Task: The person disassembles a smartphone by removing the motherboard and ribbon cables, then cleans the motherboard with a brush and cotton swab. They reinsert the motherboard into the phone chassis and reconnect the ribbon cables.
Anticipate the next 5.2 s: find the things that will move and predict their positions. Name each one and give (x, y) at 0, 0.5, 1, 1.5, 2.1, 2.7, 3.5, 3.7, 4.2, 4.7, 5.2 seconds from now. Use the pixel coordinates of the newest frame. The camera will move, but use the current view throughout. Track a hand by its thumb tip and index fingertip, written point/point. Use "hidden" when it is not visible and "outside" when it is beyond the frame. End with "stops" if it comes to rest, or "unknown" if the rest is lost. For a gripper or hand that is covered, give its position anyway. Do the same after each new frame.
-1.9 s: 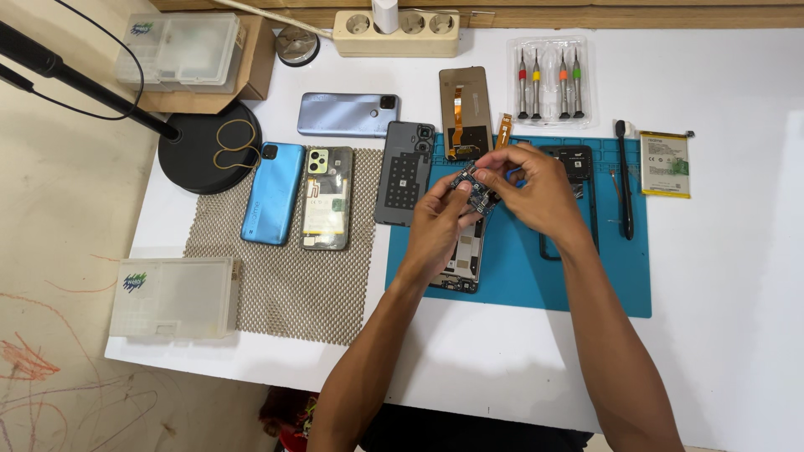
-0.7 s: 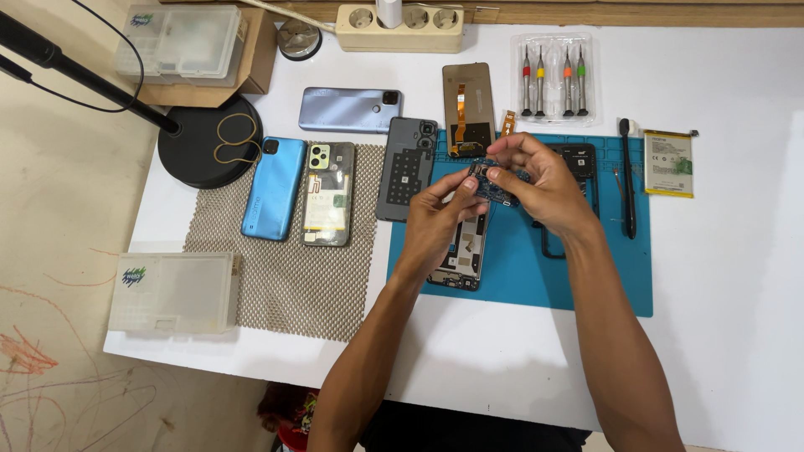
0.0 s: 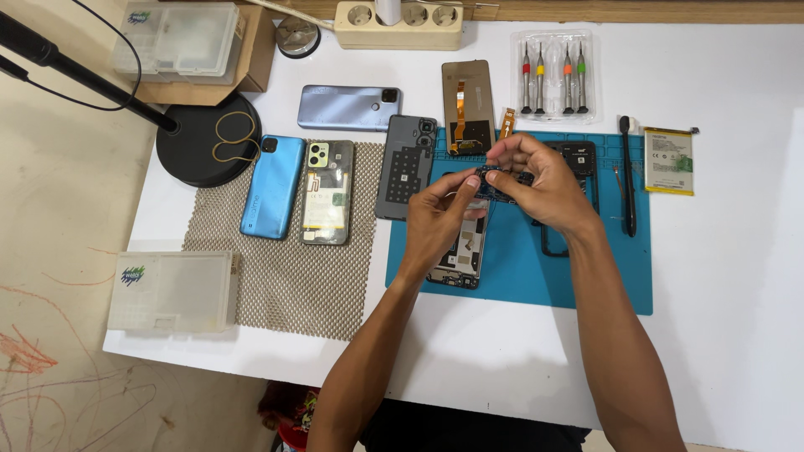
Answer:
blue phone motherboard: (492, 183) (490, 181) (490, 179) (479, 183) (438, 146) (449, 144) (451, 144) (454, 147) (476, 164) (475, 165) (467, 162)
small black camera module: hidden hidden hidden (472, 168) (477, 204) (478, 230) (465, 222) stops
left hand: (475, 184)/(482, 171) (467, 179)/(475, 171) (469, 182)/(476, 171) (468, 183)/(473, 170) (419, 161)/(419, 149) (426, 162)/(426, 147) (427, 161)/(427, 145) (430, 163)/(431, 148) (458, 175)/(463, 159) (461, 176)/(463, 157) (454, 170)/(457, 155)
right hand: (487, 179)/(489, 159) (481, 186)/(482, 163) (483, 180)/(483, 159) (485, 181)/(478, 162) (481, 211)/(480, 203) (481, 238)/(480, 228) (463, 232)/(465, 227) (468, 209)/(481, 209) (481, 167)/(477, 141) (484, 168)/(487, 154) (478, 165)/(478, 152)

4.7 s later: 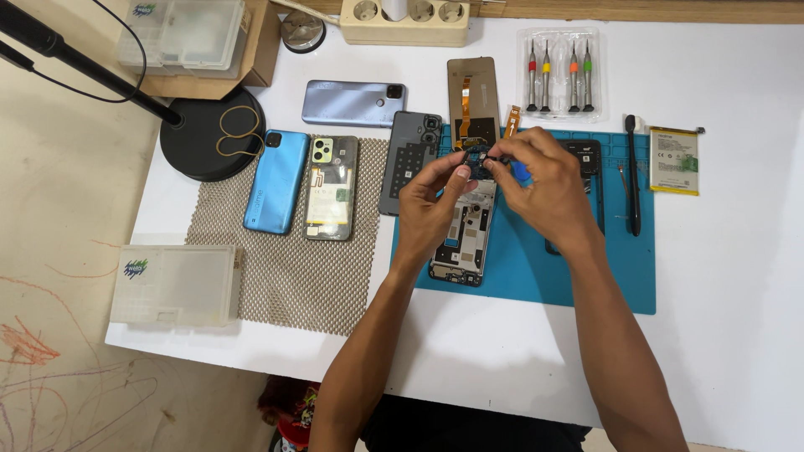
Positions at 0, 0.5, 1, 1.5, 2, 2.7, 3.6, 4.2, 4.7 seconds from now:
blue phone motherboard: (480, 163) (473, 160) (464, 156) (452, 146) (480, 157) (470, 172) (462, 165) (454, 163) (465, 166)
black brush with white bristles: (633, 175) (633, 175) (633, 175) (633, 175) (633, 175) (633, 175) (581, 146) (536, 182) (532, 188)
small silver camera module: hidden (483, 157) (505, 162) (511, 205) stops
left hand: (466, 174)/(468, 155) (459, 168)/(462, 153) (446, 164)/(441, 138) (440, 165)/(432, 137) (458, 173)/(453, 144) (464, 172)/(476, 170) (463, 174)/(462, 146) (452, 166)/(459, 163) (463, 172)/(473, 167)
right hand: (490, 167)/(493, 153) (484, 163)/(483, 150) (510, 162)/(508, 149) (515, 209)/(510, 198) (494, 177)/(498, 132) (507, 168)/(500, 150) (567, 153)/(558, 138) (519, 185)/(514, 177) (516, 191)/(511, 186)

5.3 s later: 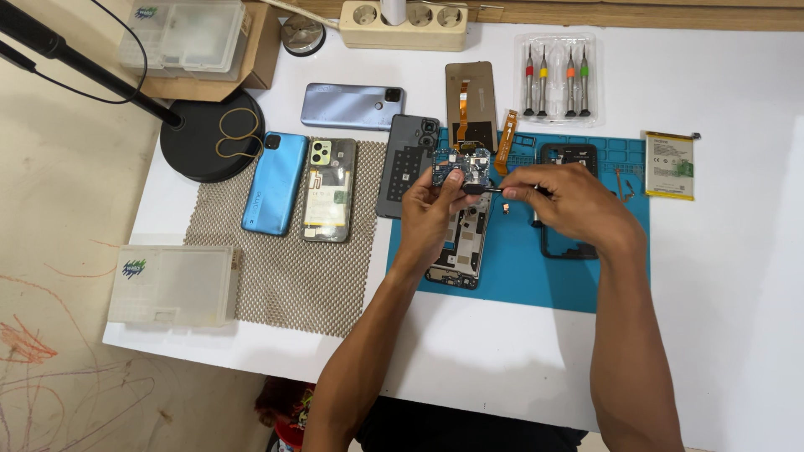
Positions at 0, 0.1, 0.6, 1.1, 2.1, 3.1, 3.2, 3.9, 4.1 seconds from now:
black brush with white bristles: (524, 190) (527, 184) (526, 189) (517, 184) (518, 168) (519, 183) (522, 173) (539, 177) (537, 179)
right hand: (511, 195)/(506, 193) (510, 184)/(506, 179) (512, 191)/(507, 188) (506, 185)/(499, 176) (505, 167)/(499, 159) (507, 186)/(507, 186) (509, 173)/(509, 172) (507, 167)/(505, 163) (506, 170)/(504, 167)

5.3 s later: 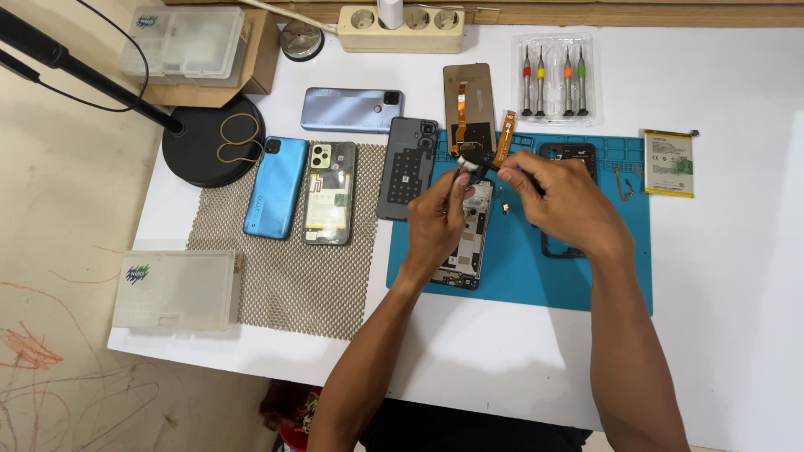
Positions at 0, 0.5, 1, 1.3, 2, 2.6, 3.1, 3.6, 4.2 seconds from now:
blue phone motherboard: (472, 175) (474, 173) (465, 176) (466, 174) (463, 175) (477, 177) (468, 173) (451, 172) (451, 169)
black brush with white bristles: (515, 177) (528, 168) (512, 182) (520, 177) (516, 178) (510, 175) (533, 159) (504, 187) (504, 188)
left hand: (467, 182)/(471, 169) (468, 183)/(472, 172) (466, 182)/(469, 174) (466, 184)/(468, 168) (464, 182)/(466, 166) (479, 188)/(476, 174) (468, 186)/(467, 166) (447, 180)/(449, 155) (450, 178)/(451, 155)
right hand: (500, 175)/(502, 178) (520, 164)/(522, 167) (498, 179)/(499, 181) (508, 172)/(509, 174) (504, 175)/(508, 182) (487, 181)/(480, 161) (513, 162)/(505, 154) (485, 185)/(484, 177) (486, 184)/(489, 182)

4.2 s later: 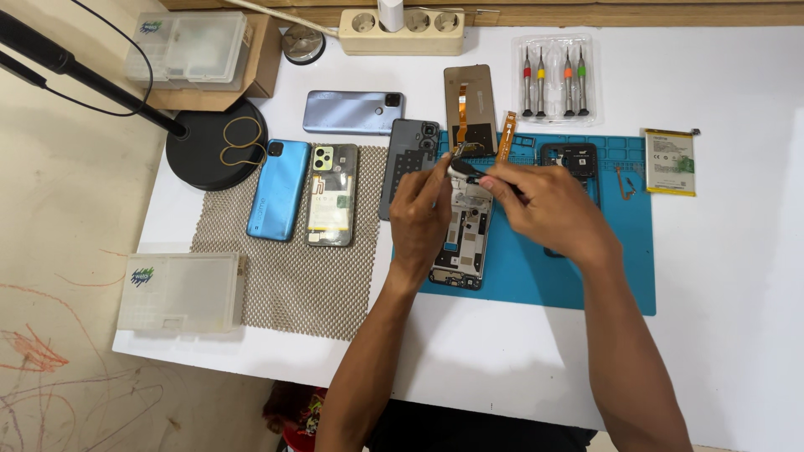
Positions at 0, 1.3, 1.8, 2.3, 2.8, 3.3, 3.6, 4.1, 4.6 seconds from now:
blue phone motherboard: (450, 169) (479, 170) (477, 166) (478, 168) (488, 167) (490, 189) (489, 200) (481, 190) (487, 192)
black brush with white bristles: (502, 187) (521, 157) (518, 151) (536, 147) (549, 144) (560, 144) (557, 155) (562, 177) (566, 196)
left hand: (449, 179)/(449, 155) (463, 180)/(467, 157) (469, 182)/(467, 160) (468, 184)/(462, 153) (466, 186)/(477, 164) (462, 201)/(481, 166) (465, 218)/(482, 178) (491, 222)/(482, 156) (491, 212)/(488, 159)
right hand: (484, 184)/(488, 182) (503, 173)/(498, 161) (484, 174)/(507, 168) (498, 172)/(510, 162) (522, 165)/(520, 152) (529, 175)/(529, 155) (524, 188)/(525, 167) (546, 179)/(546, 164) (544, 201)/(543, 191)

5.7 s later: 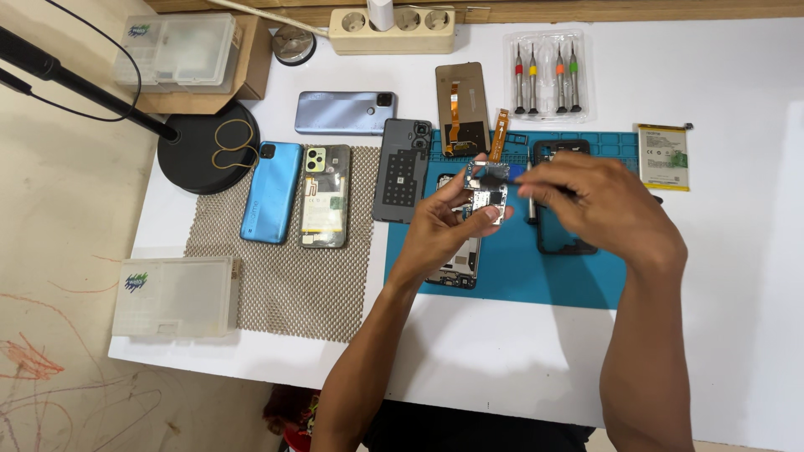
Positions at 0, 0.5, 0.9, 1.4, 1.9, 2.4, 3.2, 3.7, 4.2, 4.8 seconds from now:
blue phone motherboard: (487, 190) (479, 180) (469, 173) (473, 178) (472, 174) (464, 169) (458, 169) (486, 175) (523, 175) (580, 135)
black brush with white bristles: (559, 188) (556, 199) (551, 201) (551, 190) (555, 165) (527, 172) (556, 162) (558, 204) (556, 212) (556, 212)
left hand: (493, 214)/(487, 160) (490, 211)/(471, 145) (484, 205)/(460, 137) (464, 187)/(465, 147) (465, 188)/(462, 147) (465, 190)/(468, 176) (461, 184)/(464, 169) (483, 193)/(482, 177) (509, 211)/(502, 196) (541, 207)/(521, 207)
right hand: (525, 194)/(521, 183) (523, 198)/(515, 194) (518, 204)/(513, 197) (522, 193)/(517, 185) (528, 165)/(536, 164) (497, 186)/(498, 181) (555, 153)/(546, 153) (551, 188)/(563, 188) (522, 178)/(528, 176) (584, 132)/(585, 137)

